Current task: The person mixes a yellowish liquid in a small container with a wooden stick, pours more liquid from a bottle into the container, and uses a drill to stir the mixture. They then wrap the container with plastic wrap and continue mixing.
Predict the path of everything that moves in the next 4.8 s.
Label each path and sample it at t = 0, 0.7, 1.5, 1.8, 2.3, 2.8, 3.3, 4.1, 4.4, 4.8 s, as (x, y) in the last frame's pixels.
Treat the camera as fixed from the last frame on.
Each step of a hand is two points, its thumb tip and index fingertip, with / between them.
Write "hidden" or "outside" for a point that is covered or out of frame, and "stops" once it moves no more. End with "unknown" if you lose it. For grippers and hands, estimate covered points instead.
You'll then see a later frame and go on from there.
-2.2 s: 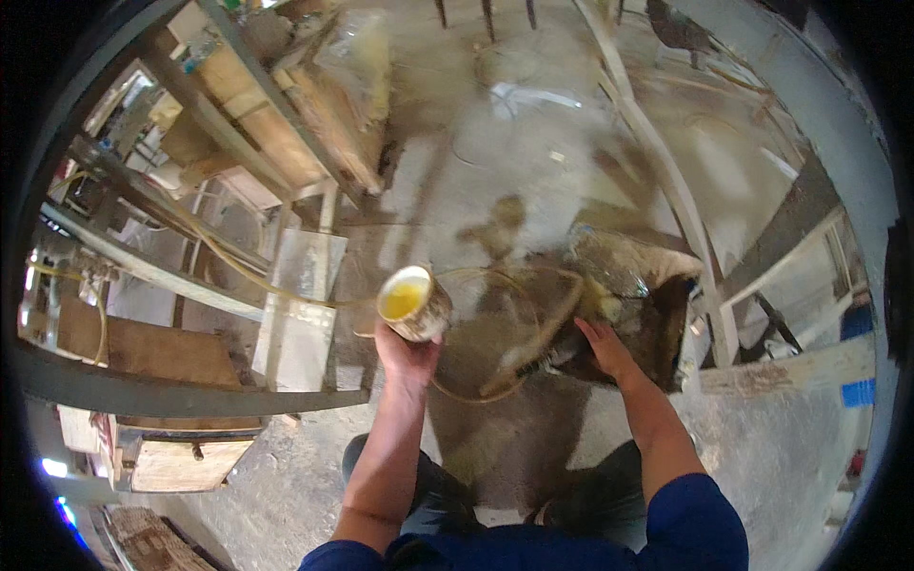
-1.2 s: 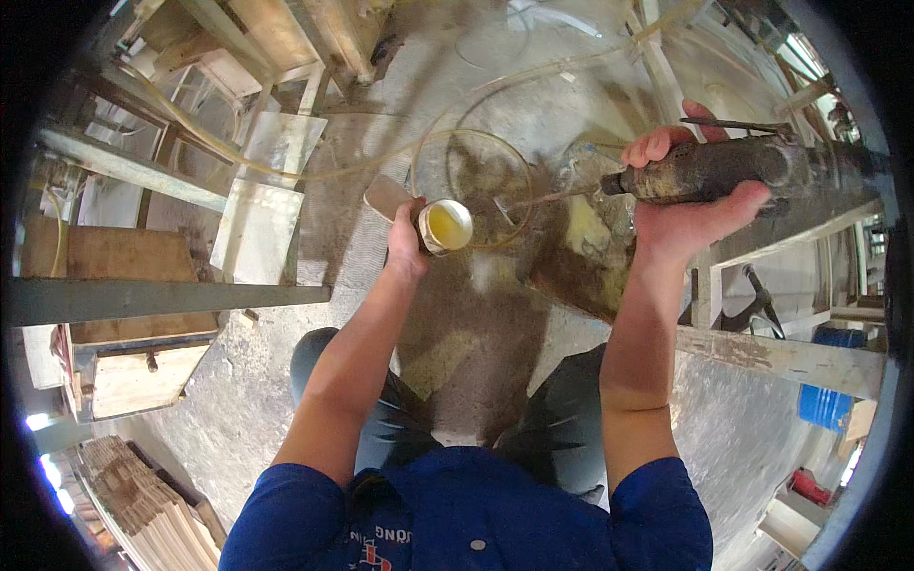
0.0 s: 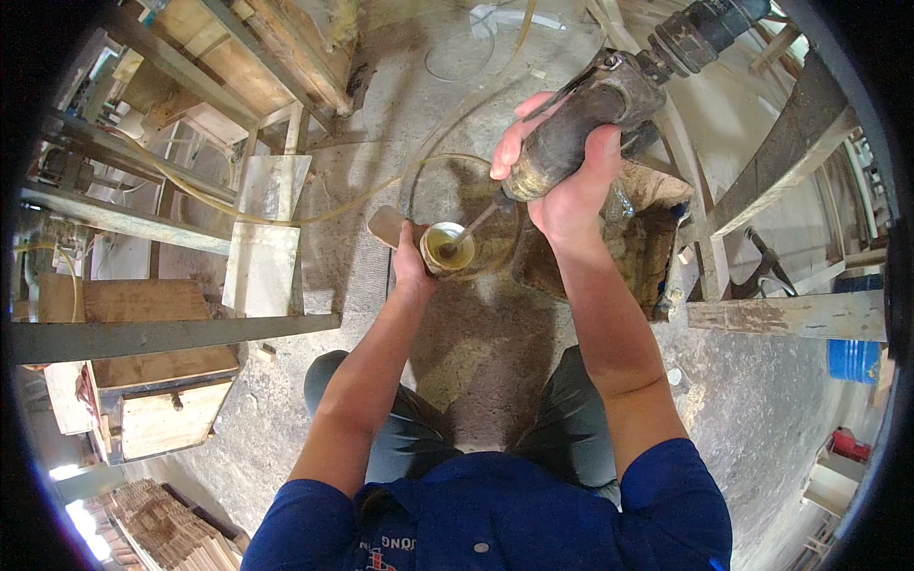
pneumatic drill with mixing bit: (578, 126) (576, 130) (565, 130) stops
left hand: (403, 222)/(426, 223) (421, 229)/(440, 234) (418, 229)/(444, 236) (416, 228)/(441, 235) stops
right hand: (627, 129)/(520, 108) (638, 133)/(510, 131) (632, 126)/(510, 127) (624, 132)/(503, 131) (623, 135)/(500, 135) unknown

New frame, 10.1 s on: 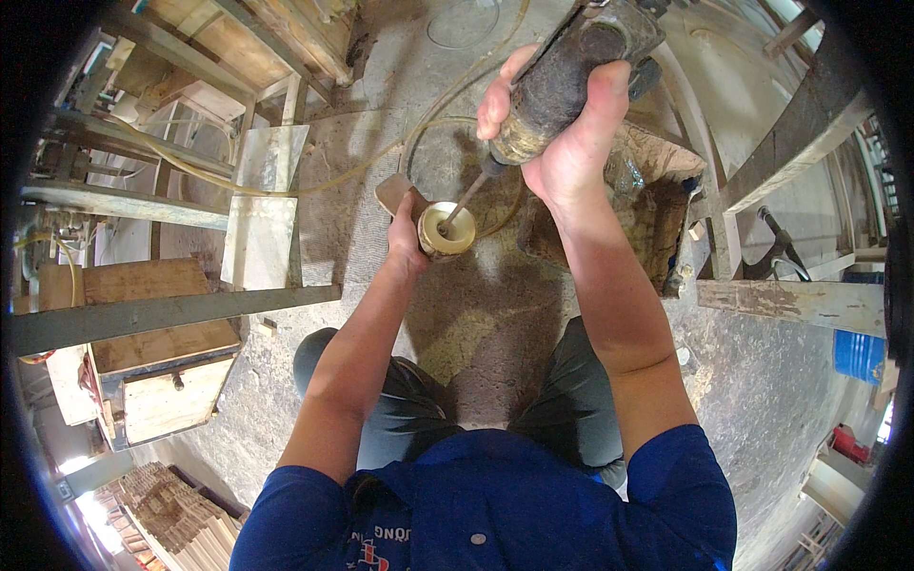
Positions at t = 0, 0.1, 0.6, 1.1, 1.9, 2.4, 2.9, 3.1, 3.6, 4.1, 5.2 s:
left hand: (408, 193)/(428, 198) (408, 193)/(428, 198) (411, 193)/(434, 199) (413, 194)/(435, 202) (413, 193)/(435, 200) (415, 195)/(435, 200) (421, 199)/(438, 206) stops
right hand: (642, 74)/(506, 76) (639, 74)/(505, 76) (641, 75)/(506, 78) (643, 75)/(509, 78) (647, 76)/(507, 76) (632, 67)/(480, 69) (632, 74)/(482, 73) (632, 73)/(487, 71) (643, 78)/(488, 70) (658, 80)/(496, 67) (668, 83)/(497, 71)

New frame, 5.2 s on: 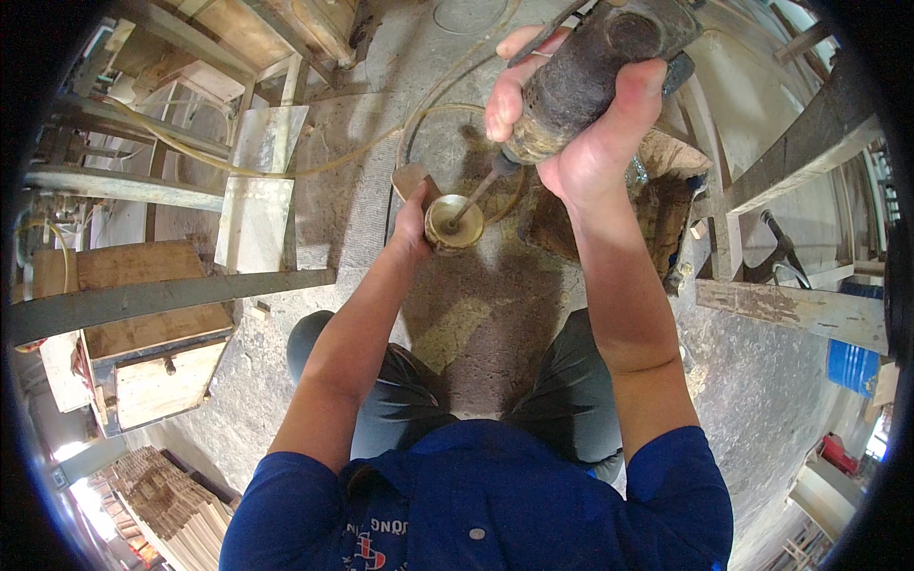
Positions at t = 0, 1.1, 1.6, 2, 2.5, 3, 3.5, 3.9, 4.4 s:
small mixing cup with flat wooden tab: (454, 223) (450, 206) (450, 197) (394, 187) (359, 198) (431, 303) outside outside outside
pneumatic drill with mixing bit: (588, 76) (652, 78) (645, 72) (553, 117) (520, 175) (532, 193) (532, 193) hidden hidden
left hand: (424, 184)/(442, 194) (408, 176)/(432, 179) (405, 160)/(439, 165) (343, 136)/(387, 129) (328, 150)/(371, 145) (420, 262)/(443, 259) (245, 529)/(270, 520) outside outside
right hand: (691, 77)/(508, 53) (738, 99)/(578, 22) (692, 100)/(598, 32) (545, 133)/(576, 113) (530, 204)/(553, 174) (548, 310)/(566, 287) (492, 475)/(504, 439) (413, 502)/(438, 457) (81, 436)/(83, 421)

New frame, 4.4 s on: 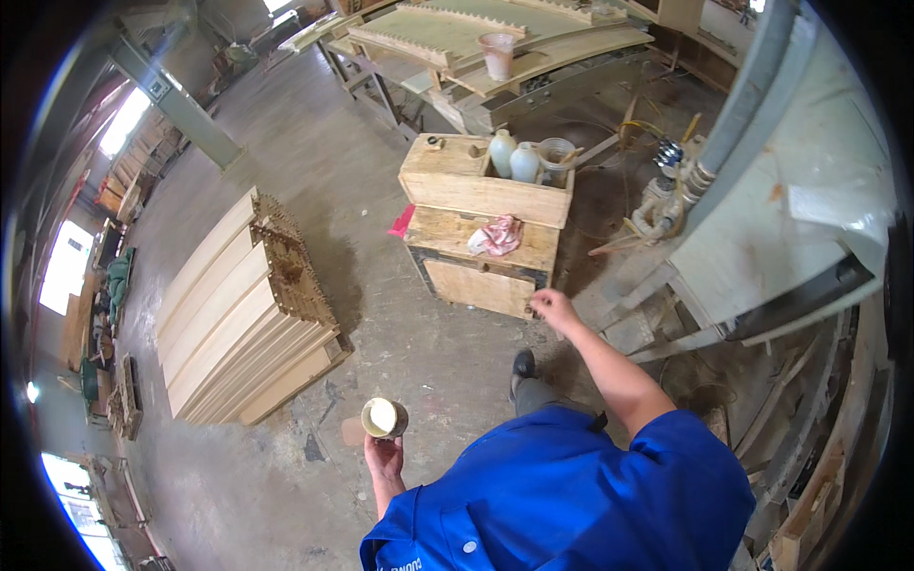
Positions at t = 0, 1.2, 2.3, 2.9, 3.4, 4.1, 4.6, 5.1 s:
small mixing cup with flat wooden tab: (383, 418) (320, 193) (378, 160) stops
sliding wooden lid with knob: (448, 154) (411, 160) stops
left hand: (369, 425)/(375, 415) (313, 206)/(326, 203) (369, 175)/(365, 190) (454, 179)/(452, 185) (452, 177)/(448, 182) (455, 177)/(451, 184) (459, 174)/(456, 176) (470, 178)/(473, 175)
right hand: (528, 305)/(530, 299) (442, 168)/(448, 161) (481, 176)/(486, 176) (453, 190)/(458, 186) (465, 176)/(464, 170) (469, 184)/(472, 189) (459, 185)/(462, 185) (458, 145)/(461, 146)

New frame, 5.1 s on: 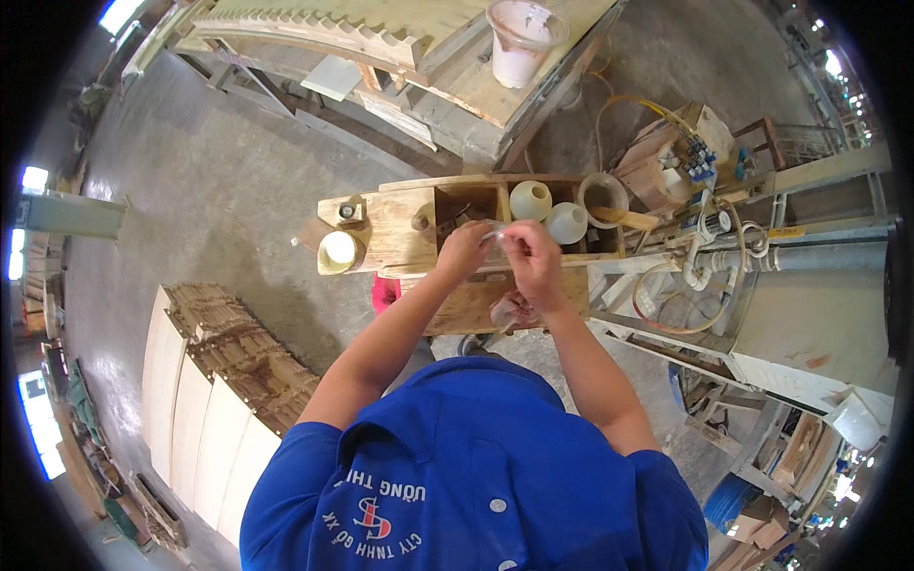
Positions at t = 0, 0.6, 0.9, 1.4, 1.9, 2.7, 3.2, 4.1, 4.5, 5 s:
small mixing cup with flat wooden tab: (340, 251) (340, 251) (340, 251) (368, 247) (404, 241) stops
sliding wooden lid with knob: (381, 228) (381, 228) (381, 228) (411, 226) (445, 222) (440, 227) (440, 227) hidden hidden hidden
small clear plastic bag: (498, 240) (581, 314) (562, 311) (517, 313) (506, 318) hidden hidden (408, 344) (417, 344) (378, 399)
left hand: (492, 240)/(492, 230) (333, 230)/(324, 215) (300, 255)/(322, 252) (332, 244)/(348, 245) (371, 247)/(384, 244) (425, 359)/(435, 354) (365, 420)/(360, 418) (424, 441)/(420, 438) (415, 443)/(411, 440) (383, 418)/(391, 414)
right hand: (505, 240)/(508, 239) (598, 310)/(605, 311) (576, 315)/(578, 312) (548, 325)/(538, 307) (527, 323)/(514, 302) (438, 318)/(432, 302) (475, 391)/(481, 383) (422, 358)/(421, 354) (424, 348)/(424, 344) (389, 383)/(385, 388)

